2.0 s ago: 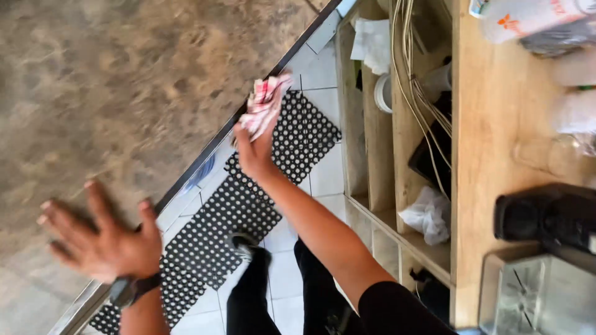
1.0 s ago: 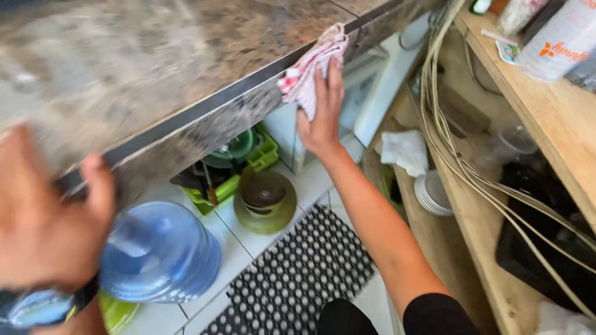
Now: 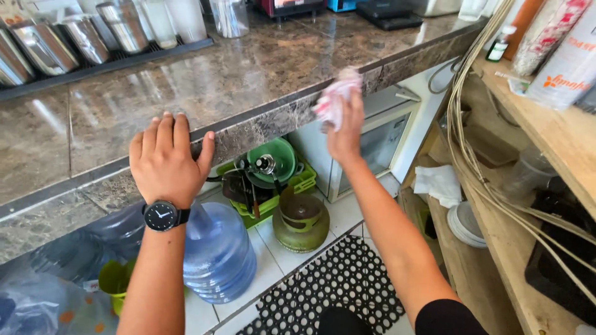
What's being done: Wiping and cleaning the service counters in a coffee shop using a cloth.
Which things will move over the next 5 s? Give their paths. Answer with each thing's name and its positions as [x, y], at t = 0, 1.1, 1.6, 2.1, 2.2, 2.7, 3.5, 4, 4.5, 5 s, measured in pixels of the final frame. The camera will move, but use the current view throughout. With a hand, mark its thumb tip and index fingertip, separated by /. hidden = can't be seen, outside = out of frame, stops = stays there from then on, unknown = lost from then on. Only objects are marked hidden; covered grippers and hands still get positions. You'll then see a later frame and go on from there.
red and white checkered cloth: [337, 98] [267, 119] [332, 72] [274, 89] [237, 103] [195, 116] [121, 130] outside [93, 181] [48, 217]
left hand: [211, 128]/[181, 115] [199, 121]/[173, 110] [194, 115]/[168, 105] [205, 123]/[166, 97] [206, 127]/[168, 95] [210, 120]/[208, 93] [156, 119]/[102, 100] [12, 200]/outside [145, 174]/[84, 159] [101, 204]/[19, 204]
right hand: [324, 117]/[337, 96] [258, 149]/[261, 121] [309, 101]/[338, 73] [260, 102]/[261, 73] [228, 116]/[220, 85] [256, 77]/[252, 61] [247, 71]/[251, 57] [258, 76]/[254, 63] [257, 100]/[253, 90] [280, 115]/[278, 112]

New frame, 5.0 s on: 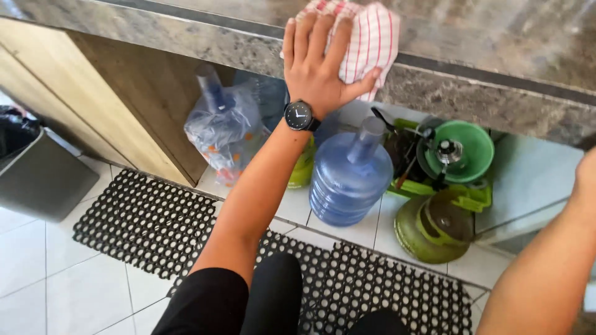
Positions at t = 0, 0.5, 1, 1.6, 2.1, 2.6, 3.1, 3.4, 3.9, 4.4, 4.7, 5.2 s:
red and white checkered cloth: [346, 45] [362, 54] [341, 16] [353, 21] [455, 46] [470, 69] [531, 82] outside outside [528, 86] outside [463, 25]
left hand: [377, 64]/[346, 20] [392, 69]/[374, 30] [386, 28]/outside [391, 33]/outside [463, 87]/[469, 26] [473, 118]/[479, 68] [484, 83]/[507, 32] [430, 47]/[411, 7] [428, 36]/[411, 3] [432, 25]/outside [437, 24]/outside [438, 48]/outside
right hand: [594, 118]/[585, 112] outside outside outside outside outside [468, 105]/[516, 80] [554, 110]/outside [524, 110]/[568, 90] [457, 101]/[486, 75] [575, 69]/outside outside

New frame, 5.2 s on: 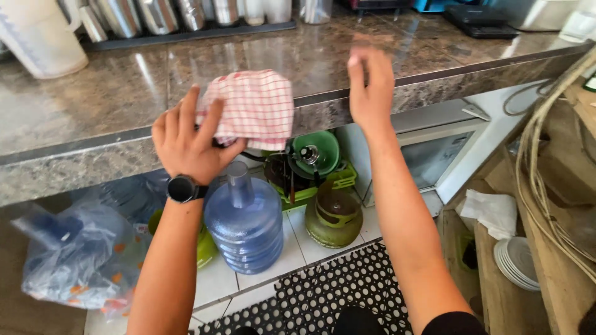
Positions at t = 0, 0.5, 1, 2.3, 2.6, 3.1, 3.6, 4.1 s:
red and white checkered cloth: [250, 108] [247, 114] [174, 130] [180, 148] [161, 154] [133, 160] [196, 144] [110, 159]
left hand: [244, 126]/[219, 98] [274, 142]/[276, 96] [216, 144]/[189, 118] [239, 153]/[206, 126] [224, 150]/[178, 130] [208, 159]/[155, 138] [250, 152]/[220, 123] [184, 142]/[122, 128]
right hand: [347, 66]/[346, 60] [337, 94]/[338, 77] [335, 102]/[336, 85] [334, 100]/[331, 88] [334, 99]/[331, 86] [341, 100]/[337, 87] [333, 97]/[330, 83] [331, 93]/[330, 81]

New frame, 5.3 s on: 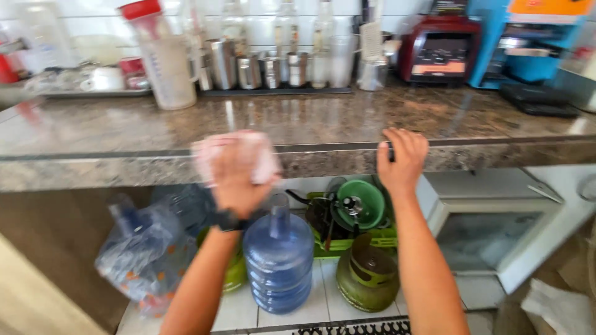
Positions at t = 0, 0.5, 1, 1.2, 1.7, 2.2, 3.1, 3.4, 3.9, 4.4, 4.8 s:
red and white checkered cloth: [237, 158] [283, 157] [226, 162] [256, 154] [230, 151] [328, 153] [426, 126] [428, 139] [390, 146] [438, 123] [417, 129]
left hand: [276, 174]/[258, 143] [321, 168]/[308, 141] [270, 166]/[244, 144] [300, 158]/[279, 135] [267, 149]/[247, 133] [319, 127]/[313, 109] [287, 136]/[272, 134] [283, 136]/[269, 136] [283, 135]/[270, 136] [284, 138]/[273, 135] [286, 140]/[276, 136]
right hand: [382, 143]/[382, 132] [383, 143]/[384, 131] [390, 143]/[388, 137] [389, 144]/[387, 136] [389, 145]/[388, 137] [381, 149]/[388, 135] [422, 132]/[409, 132] [442, 156]/[445, 140] [375, 175]/[389, 154] [417, 128]/[429, 126] [419, 139]/[417, 139]

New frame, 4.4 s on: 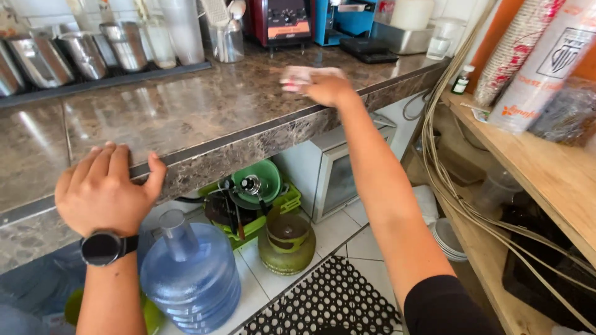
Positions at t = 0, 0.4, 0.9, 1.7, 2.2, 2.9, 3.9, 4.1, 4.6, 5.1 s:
red and white checkered cloth: [309, 79] [295, 91] [247, 113] [345, 95] [301, 109] [291, 96] [368, 82] [356, 86] [300, 80] [311, 46]
left hand: [144, 149]/[123, 152] [149, 152]/[129, 151] [154, 148]/[136, 146] [143, 146]/[123, 147] [130, 150]/[114, 153] [217, 157]/[179, 139] [217, 154]/[184, 134] [216, 157]/[184, 138] [213, 152]/[183, 133] [193, 137]/[143, 107]
right hand: [293, 89]/[301, 84] [300, 100]/[296, 100] [262, 126]/[264, 125] [340, 118]/[351, 97] [304, 134]/[305, 106] [296, 113]/[292, 99] [355, 101]/[367, 87] [339, 110]/[348, 94] [296, 89]/[305, 83] [307, 67]/[307, 54]

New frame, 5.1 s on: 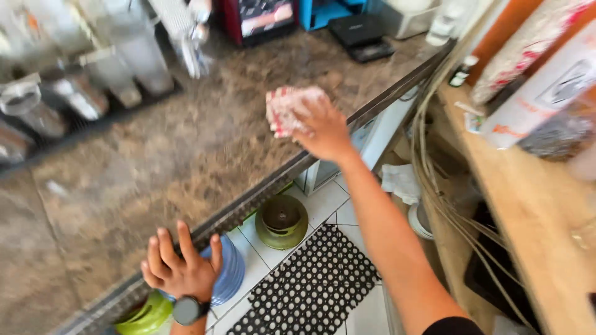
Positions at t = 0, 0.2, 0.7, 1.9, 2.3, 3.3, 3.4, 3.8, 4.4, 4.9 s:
red and white checkered cloth: [295, 111] [297, 129] [289, 138] [303, 64] [352, 95] [319, 59] [314, 45] [320, 108] [346, 117] [386, 80]
left hand: [214, 234]/[179, 223] [201, 234]/[171, 249] [200, 235]/[171, 202] [221, 222]/[194, 194] [218, 223]/[188, 193] [217, 219]/[186, 192] [215, 218]/[185, 191] [218, 223]/[188, 195] [211, 211]/[180, 190] [236, 181]/[207, 159]
right hand: [292, 133]/[293, 110] [287, 153]/[291, 129] [279, 166]/[287, 147] [282, 81]/[280, 53] [330, 114]/[328, 87] [303, 68]/[310, 51] [302, 55]/[308, 37] [307, 124]/[306, 99] [340, 134]/[336, 104] [368, 98]/[379, 68]

